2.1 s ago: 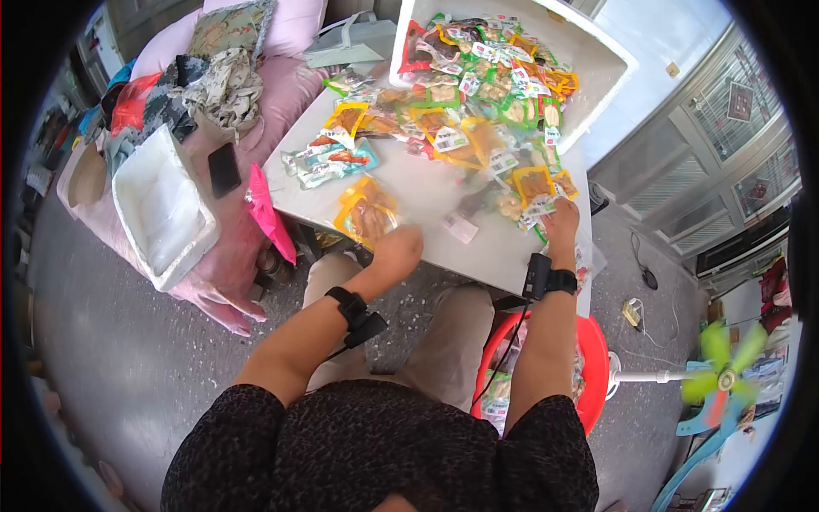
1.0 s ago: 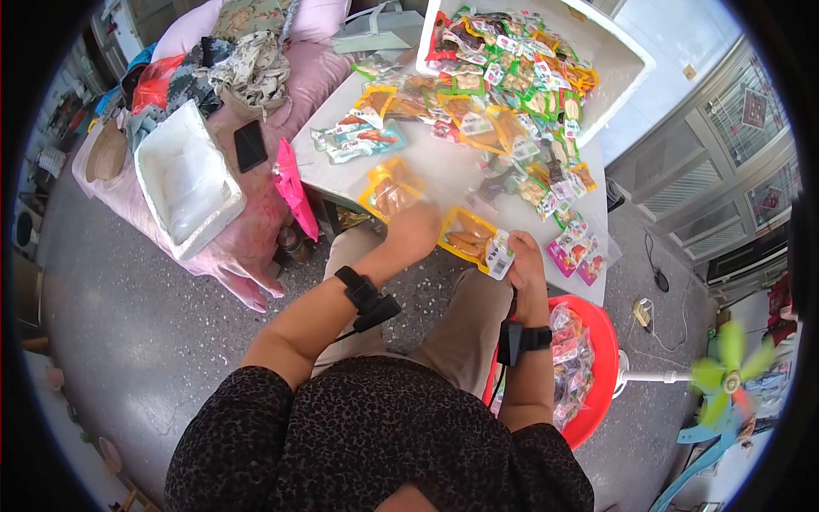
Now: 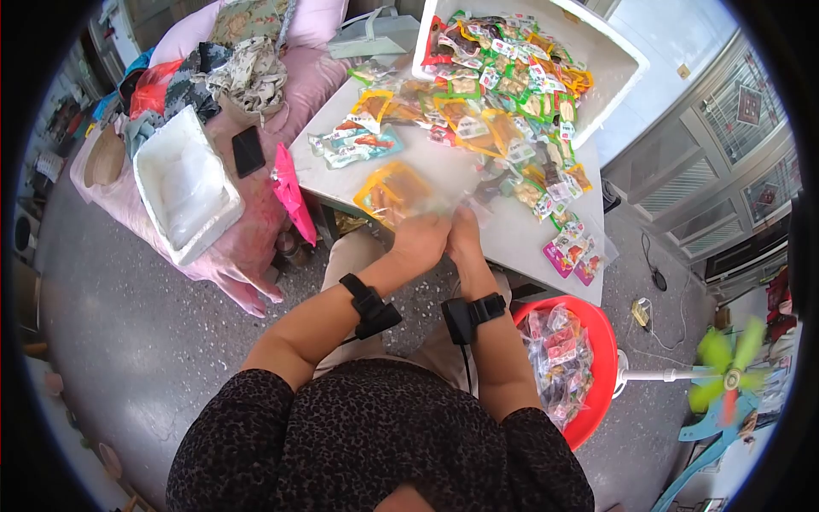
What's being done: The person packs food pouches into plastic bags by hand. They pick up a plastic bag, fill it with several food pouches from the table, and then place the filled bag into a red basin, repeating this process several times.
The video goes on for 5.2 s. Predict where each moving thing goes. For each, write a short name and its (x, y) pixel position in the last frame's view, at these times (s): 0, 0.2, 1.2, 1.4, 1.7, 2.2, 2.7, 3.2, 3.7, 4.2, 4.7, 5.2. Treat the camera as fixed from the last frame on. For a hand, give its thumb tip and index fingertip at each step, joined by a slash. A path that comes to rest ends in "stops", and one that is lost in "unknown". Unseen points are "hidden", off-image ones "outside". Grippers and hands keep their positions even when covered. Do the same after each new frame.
clear plastic bag with yellow pouches: (404, 200) (402, 199) (419, 241) (424, 241) (451, 288) (533, 317) (570, 372) (551, 383) stops
yellow food pouch: (403, 192) (399, 191) (433, 258) (437, 258) (472, 301) (536, 321) (567, 376) (549, 385) stops
left hand: (444, 235)/(441, 231) (440, 243)/(440, 232) (408, 183)/(410, 188) (402, 197)/(404, 202) (424, 257)/(425, 257) (396, 255)/(395, 252) (378, 243)/(373, 238) (375, 234)/(366, 229) (360, 249)/(355, 242) (363, 233)/(361, 228) (279, 196)/(275, 188) (211, 174)/(198, 154)
right hand: (444, 208)/(441, 201) (446, 212)/(442, 208) (469, 215)/(467, 205) (468, 234)/(468, 231) (456, 287)/(457, 280) (557, 328)/(555, 325) (577, 376)/(578, 380) (558, 392)/(556, 393) (525, 318)/(524, 316) (472, 292)/(474, 286) stops

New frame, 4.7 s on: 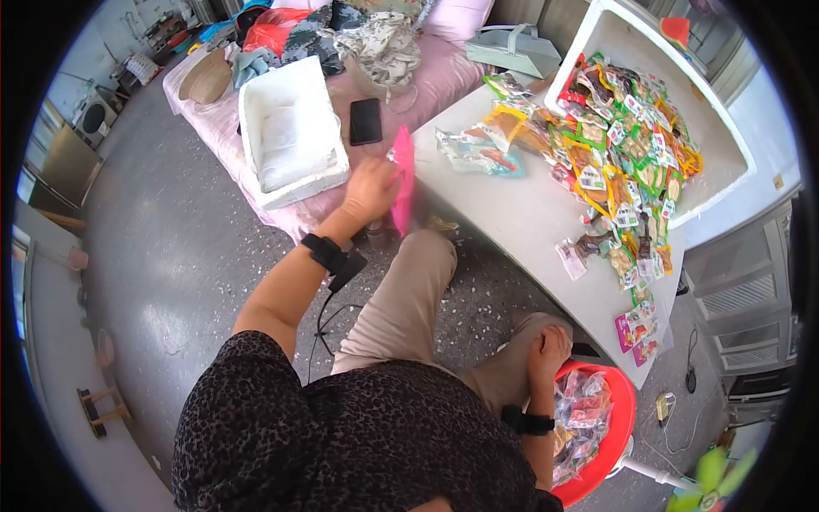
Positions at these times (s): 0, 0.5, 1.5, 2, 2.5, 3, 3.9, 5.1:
clear plastic zip bag: hidden hidden (426, 218) (469, 290) (487, 288) (491, 279) (510, 293) (542, 226)
left hand: (397, 180)/(395, 170) (326, 132)/(318, 107) (457, 173)/(453, 175) (485, 275)/(482, 275) (483, 237)/(486, 225) (505, 313)/(496, 306) (503, 292)/(498, 289) (533, 252)/(529, 247)
right hand: (541, 338)/(545, 331) (539, 337)/(543, 331) (545, 317)/(549, 309) (515, 303)/(516, 284) (514, 306)/(509, 306) (496, 320)/(499, 306) (520, 296)/(515, 300) (580, 264)/(603, 259)

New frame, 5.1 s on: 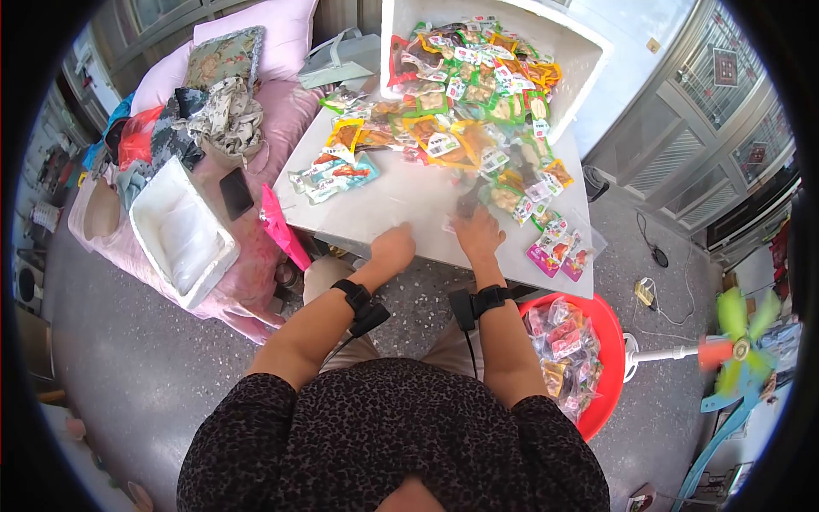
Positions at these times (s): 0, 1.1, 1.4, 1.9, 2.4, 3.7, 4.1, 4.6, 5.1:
clear plastic zip bag: (407, 211) (405, 212) (404, 215) (402, 215) (396, 221) (408, 228) (401, 212) stops
clear pouch of dark meat: (467, 205) (444, 206) (455, 215) (433, 210) (464, 257) (420, 234) (401, 211) stops
left hand: (409, 238)/(405, 235) (414, 238)/(409, 236) (414, 237)/(410, 234) (416, 239)/(413, 238) (415, 238)/(413, 238) (441, 250)/(439, 248) (428, 242)/(427, 239) stops
right hand: (462, 224)/(482, 208) (456, 226)/(460, 216) (472, 232)/(483, 218) (444, 220)/(455, 204) (482, 259)/(476, 246) (459, 254)/(461, 248) (468, 206)/(471, 201) (455, 182)/(473, 171) (472, 220)/(473, 218)

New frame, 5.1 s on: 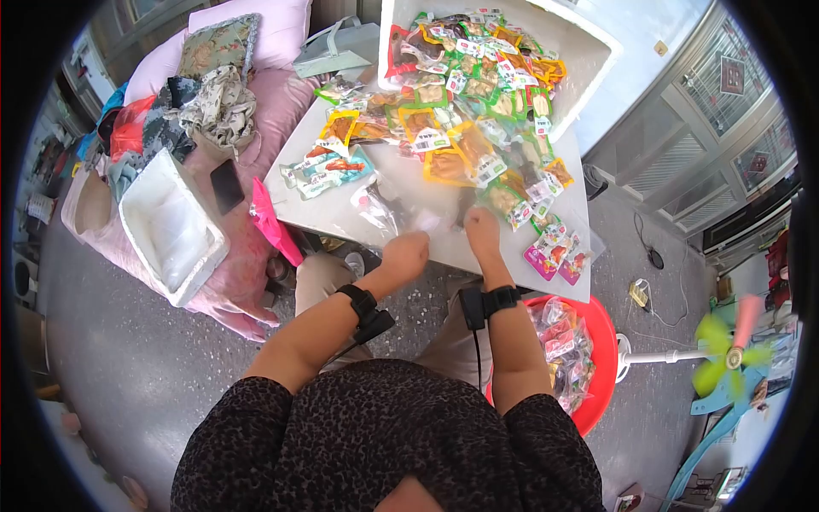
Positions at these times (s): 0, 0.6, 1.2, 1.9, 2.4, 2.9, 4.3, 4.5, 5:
clear pouch of dark meat: (395, 209) (395, 211) (392, 211) (390, 210) (392, 208) (393, 210) (391, 224) (392, 221) (385, 225)
clear pouch of dark meat: (466, 205) (463, 237) (463, 259) (487, 261) (474, 265) (461, 267) (391, 210) (393, 208) (386, 212)
orange-yellow food pouch with white label: (477, 154) (458, 186) stops
left hand: (425, 246)/(422, 244) (425, 246)/(423, 239) (451, 263)/(453, 262) (434, 261)/(428, 239) (423, 250)/(420, 249) (429, 252)/(424, 251) stops
right hand: (469, 220)/(470, 218) (478, 246)/(481, 233) (513, 259)/(513, 254) (509, 273)/(509, 265) (494, 275)/(492, 270) (482, 271)/(480, 267) (527, 187)/(544, 177) (521, 186)/(532, 180) (546, 170)/(548, 172)

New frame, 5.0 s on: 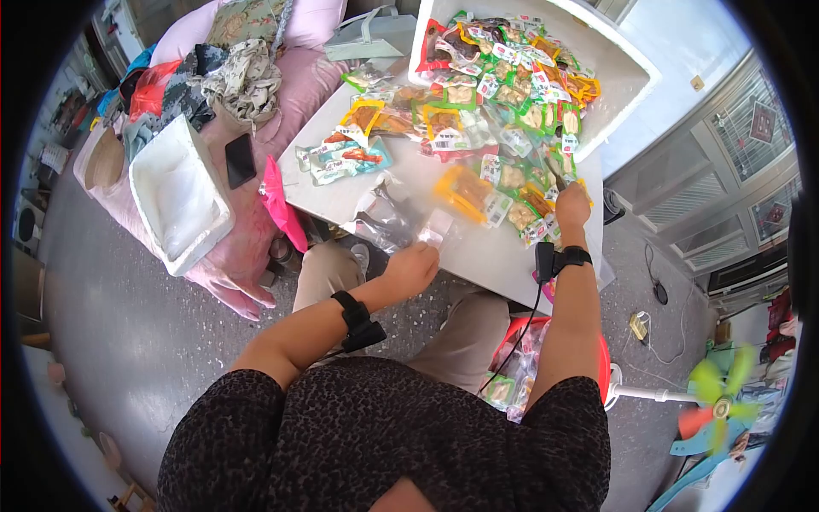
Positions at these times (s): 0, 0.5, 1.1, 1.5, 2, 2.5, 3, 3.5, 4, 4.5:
clear plastic zip bag: (397, 219) (393, 220) (399, 225) (399, 227) (403, 227) (396, 224) (395, 226) (390, 220) (388, 221) (392, 257)
clear pouch of dark meat: (557, 174) (487, 248) (465, 313) (499, 299) (489, 293) (477, 275) (424, 253) (393, 238) (389, 246) (381, 298)
left hand: (436, 263)/(432, 260) (425, 233)/(435, 236) (434, 281)/(447, 258) (449, 275)/(443, 259) (444, 265)/(436, 259) (435, 264)/(433, 258) (429, 266)/(428, 261) (418, 267)/(419, 257) (396, 265)/(406, 256) (376, 212)/(381, 212)
right hand: (567, 190)/(570, 192) (511, 263)/(513, 258) (498, 302)/(491, 289) (520, 306)/(516, 296) (512, 296)/(504, 285) (495, 279)/(487, 269) (463, 254)/(455, 256) (427, 239)/(431, 234) (462, 245)/(470, 236) (451, 250)/(458, 216)

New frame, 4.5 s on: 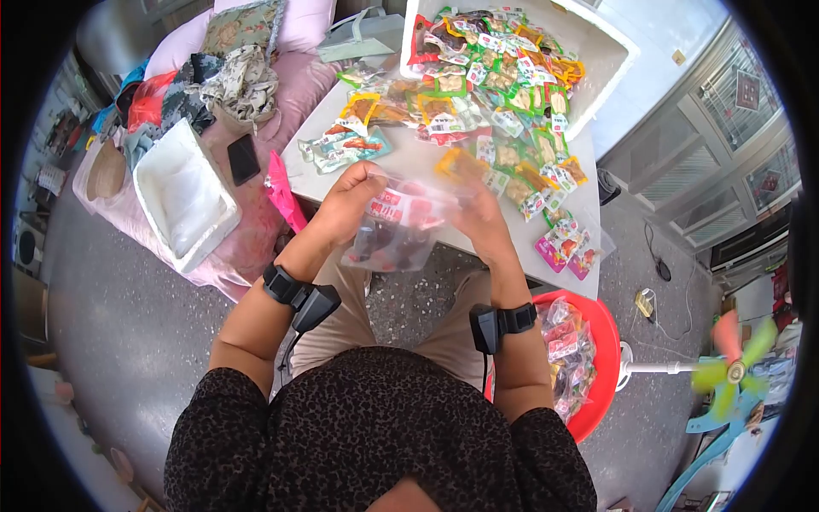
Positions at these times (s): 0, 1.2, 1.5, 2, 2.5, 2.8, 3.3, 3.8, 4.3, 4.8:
clear plastic zip bag: (399, 225) (424, 304) (438, 307) (564, 338) (550, 360) (534, 353) (534, 353) (534, 353) hidden hidden
clear pouch of dark meat: (397, 224) (433, 313) (447, 314) (559, 336) (547, 359) hidden hidden hidden hidden hidden
left hand: (382, 180)/(387, 180) (421, 291)/(429, 288) (445, 296)/(450, 294) (375, 246)/(376, 245) (367, 255)/(368, 248) (368, 256)/(368, 249) (368, 258)/(368, 253) (363, 257)/(362, 252) (335, 246)/(336, 234) (196, 206)/(185, 193)
right hand: (454, 212)/(459, 183) (451, 312)/(450, 311) (464, 318)/(466, 316) (583, 345)/(580, 346) (558, 376)/(558, 378) (551, 392)/(551, 394) (576, 437)/(576, 438) (550, 383)/(549, 383) (474, 294)/(476, 286) (466, 295)/(467, 286)

